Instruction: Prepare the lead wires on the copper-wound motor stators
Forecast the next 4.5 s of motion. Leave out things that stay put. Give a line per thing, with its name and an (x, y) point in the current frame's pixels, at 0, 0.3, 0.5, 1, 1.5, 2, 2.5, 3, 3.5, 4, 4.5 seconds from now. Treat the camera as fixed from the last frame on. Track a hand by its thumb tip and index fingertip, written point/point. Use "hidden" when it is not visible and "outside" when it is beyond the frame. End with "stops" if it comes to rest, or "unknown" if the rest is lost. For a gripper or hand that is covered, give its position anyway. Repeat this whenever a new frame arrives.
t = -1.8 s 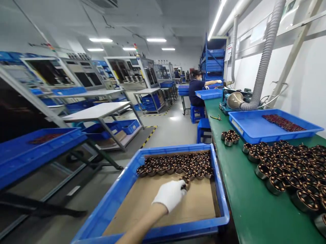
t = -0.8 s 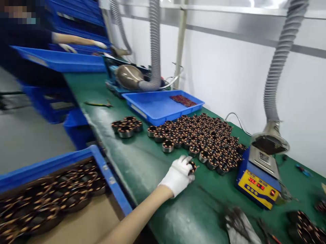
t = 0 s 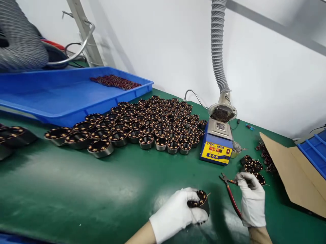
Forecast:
copper-wound motor stator: (200, 204) (204, 179) (205, 178) (201, 180) (203, 179) (207, 177) (201, 181) (200, 184) stops
left hand: (206, 215)/(203, 216) (209, 186)/(210, 173) (204, 194)/(211, 168) (201, 159)/(204, 169) (203, 161)/(203, 162) (208, 179)/(208, 169) (202, 165)/(200, 165) (198, 157)/(198, 158) (198, 159)/(196, 158) (202, 168)/(201, 168) (198, 157)/(197, 156)
right hand: (230, 178)/(230, 178) (211, 174)/(202, 173) (212, 173)/(203, 170) (206, 178)/(200, 174) (207, 176)/(201, 173) (214, 171)/(201, 173) (205, 180)/(202, 172) (191, 189)/(200, 181) (194, 189)/(201, 177) stops

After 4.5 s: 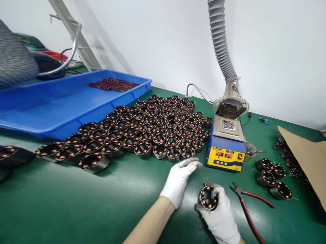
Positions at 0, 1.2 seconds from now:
left hand: (203, 169)/(203, 165) (206, 185)/(206, 172)

